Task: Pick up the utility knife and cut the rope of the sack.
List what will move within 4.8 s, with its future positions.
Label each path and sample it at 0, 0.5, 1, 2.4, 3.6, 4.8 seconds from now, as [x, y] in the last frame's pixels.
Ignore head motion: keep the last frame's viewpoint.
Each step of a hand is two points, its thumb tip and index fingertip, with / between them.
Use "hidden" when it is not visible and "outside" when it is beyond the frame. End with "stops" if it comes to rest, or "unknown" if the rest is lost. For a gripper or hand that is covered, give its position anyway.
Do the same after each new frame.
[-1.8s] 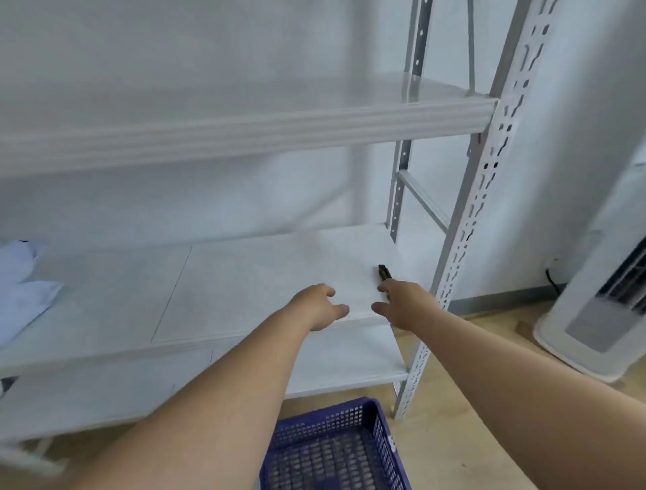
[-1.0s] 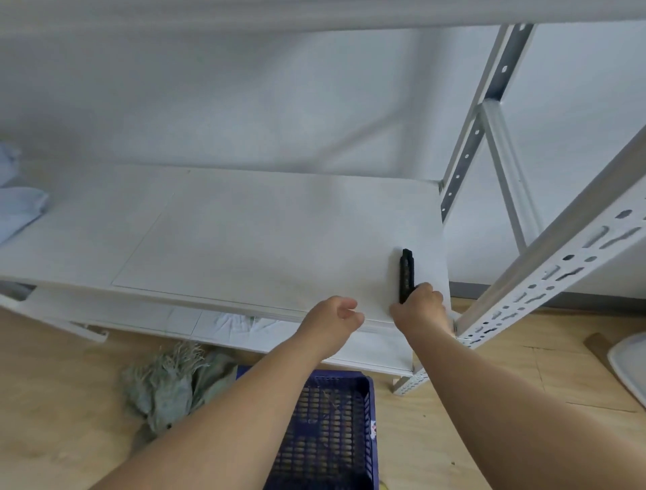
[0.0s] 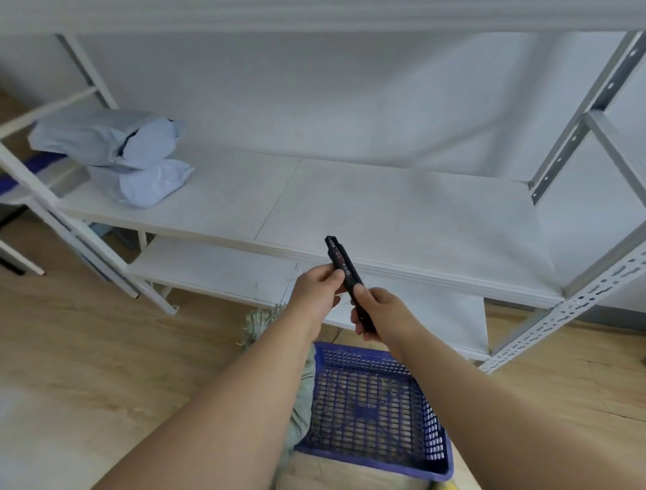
black utility knife: [350, 283] [336, 300] [352, 330] [301, 373] [285, 372] [288, 370]
green woven sack: [299, 389] [299, 389] [299, 389] [259, 398] [255, 434] [253, 442]
left hand: [339, 272]/[352, 267] [321, 275]/[328, 266] [335, 305]/[342, 302] [293, 383]/[279, 359] [261, 375]/[265, 373] [272, 375]/[271, 376]
right hand: [355, 286]/[350, 304] [340, 300]/[330, 314] [351, 322]/[339, 333] [295, 381]/[298, 376] [274, 376]/[281, 371] [276, 368]/[278, 365]

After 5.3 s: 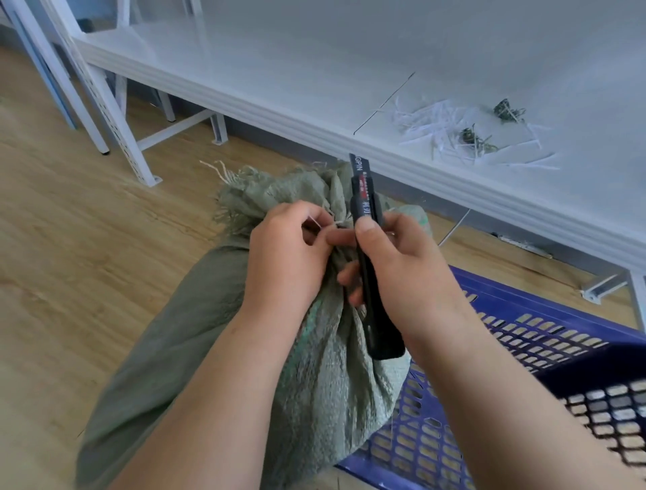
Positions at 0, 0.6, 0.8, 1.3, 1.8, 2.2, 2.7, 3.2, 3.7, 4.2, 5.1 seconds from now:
black utility knife: [372, 258] [366, 255] [362, 259] [352, 262] [350, 262] [350, 258] [343, 255] [346, 258] [344, 257] [342, 254] [341, 261]
left hand: [327, 228]/[333, 225] [332, 225]/[335, 223] [332, 224]/[333, 224] [328, 222]/[330, 221] [327, 222]/[329, 224] [328, 221]/[329, 222] [326, 219]/[327, 222] [325, 220]/[328, 222] [323, 218]/[327, 219] [320, 217]/[324, 217] [318, 215]/[322, 219]
right hand: [360, 219]/[355, 226] [367, 268]/[365, 216] [374, 285]/[360, 213] [365, 291]/[349, 216] [361, 290]/[350, 216] [360, 284]/[351, 213] [354, 279]/[346, 212] [356, 286]/[350, 217] [353, 284]/[345, 218] [348, 277]/[344, 215] [348, 288]/[343, 222]

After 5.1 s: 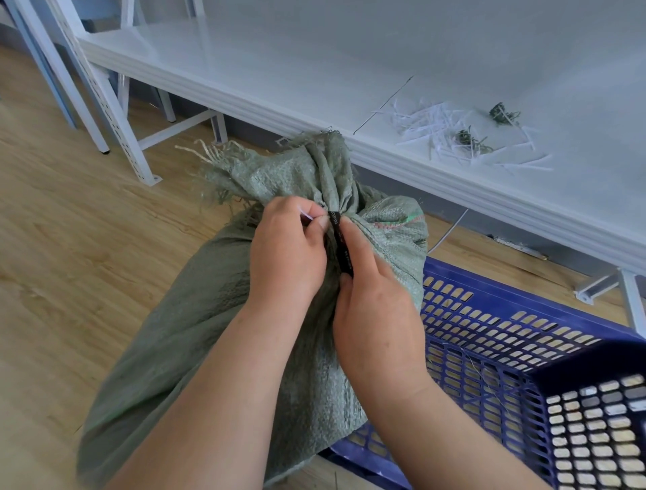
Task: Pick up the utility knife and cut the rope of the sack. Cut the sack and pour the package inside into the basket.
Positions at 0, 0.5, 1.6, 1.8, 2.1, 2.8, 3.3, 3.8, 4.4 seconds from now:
black utility knife: [342, 253] [372, 255] [498, 235] [544, 206] [549, 181] [412, 222] [434, 356] [467, 382] [459, 340]
green woven sack: [298, 354] [382, 302] [382, 302] [382, 302] [382, 302] [321, 330] [277, 319] [282, 312] [279, 319]
thin white tie cord: [315, 217] [298, 205] [445, 168] hidden hidden hidden hidden hidden hidden
left hand: [320, 209]/[324, 212] [304, 193]/[308, 194] [451, 147]/[454, 141] [503, 114]/[473, 94] [525, 123]/[519, 108] [362, 202]/[318, 166] [422, 334]/[407, 248] [386, 340]/[402, 314] [428, 337]/[428, 296]
right hand: [349, 278]/[344, 214] [359, 256]/[385, 203] [456, 220]/[460, 225] [508, 187]/[510, 193] [527, 153]/[535, 163] [363, 203]/[384, 200] [433, 309]/[439, 324] [473, 367]/[481, 361] [462, 310]/[454, 316]

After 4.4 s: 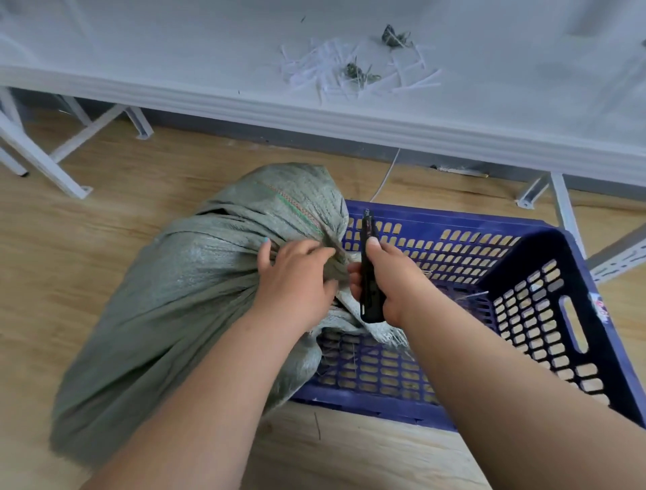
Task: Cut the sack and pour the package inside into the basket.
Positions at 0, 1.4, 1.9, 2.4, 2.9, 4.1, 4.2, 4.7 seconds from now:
black utility knife: [370, 269] [339, 250] [213, 191] [217, 196] [267, 186] [316, 154] [330, 151] [426, 115]
green woven sack: [207, 293] [178, 307] [226, 330] [242, 331] [242, 313] [236, 293] [229, 287] [197, 271]
left hand: [339, 273]/[336, 237] [260, 222]/[256, 194] [201, 240]/[186, 224] [154, 252]/[164, 235] [163, 199]/[175, 201] [113, 180]/[104, 184] [101, 163]/[97, 172] [19, 60]/[17, 57]
right hand: [369, 242]/[361, 249] [316, 249]/[318, 243] [197, 212]/[203, 197] [226, 221]/[229, 215] [257, 212]/[259, 209] [290, 173]/[294, 175] [306, 170]/[310, 169] [407, 164]/[423, 138]

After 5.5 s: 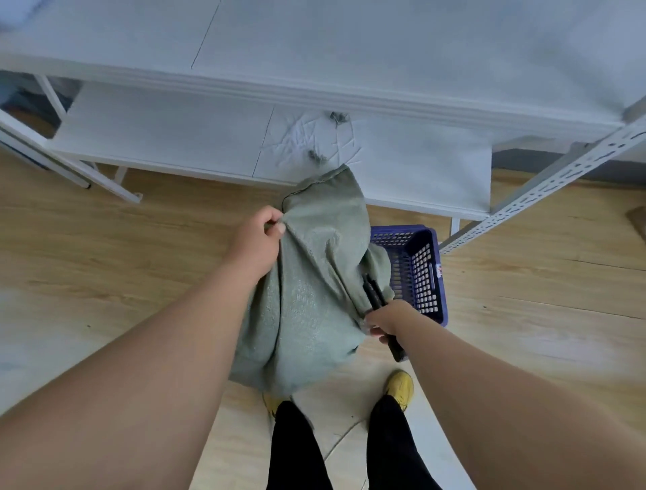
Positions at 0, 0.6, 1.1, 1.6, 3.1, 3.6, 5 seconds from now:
black utility knife: [382, 311] [447, 205] [401, 213] [408, 225] [524, 75] [485, 120] [520, 104]
green woven sack: [308, 283] [367, 278] [356, 284] [360, 287] [386, 255] [427, 286] [416, 248]
left hand: [280, 222]/[285, 222] [365, 223]/[371, 220] [316, 254]/[316, 230] [297, 239]/[313, 236] [304, 137]/[315, 135] [439, 206]/[442, 150] [381, 136]/[399, 125]
right hand: [372, 327]/[376, 327] [432, 235]/[429, 212] [397, 238]/[395, 235] [404, 251]/[398, 251] [513, 123]/[516, 109] [455, 160]/[453, 152] [499, 143]/[494, 124]

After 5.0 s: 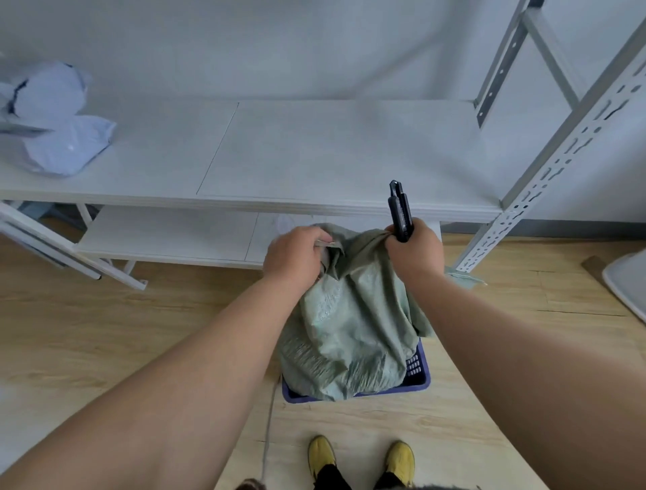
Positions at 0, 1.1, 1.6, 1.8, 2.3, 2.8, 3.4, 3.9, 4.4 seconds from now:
black utility knife: [401, 215] [404, 228] [410, 224] [405, 256] [391, 239] [419, 262] [432, 222] [416, 206] [380, 224]
green woven sack: [351, 313] [371, 323] [374, 320] [372, 332] [381, 338] [373, 332] [377, 323] [377, 316] [374, 330]
left hand: [317, 241]/[329, 232] [346, 257]/[349, 249] [347, 254]/[352, 247] [353, 258]/[358, 251] [402, 279]/[385, 255] [360, 267]/[358, 265] [347, 256]/[342, 252] [351, 252]/[348, 247] [371, 261]/[367, 236]
right hand: [394, 239]/[389, 227] [403, 253]/[402, 247] [404, 252]/[400, 242] [396, 268]/[395, 265] [386, 265]/[386, 264] [425, 288]/[415, 269] [415, 241]/[422, 243] [400, 230]/[407, 231] [372, 248]/[379, 248]

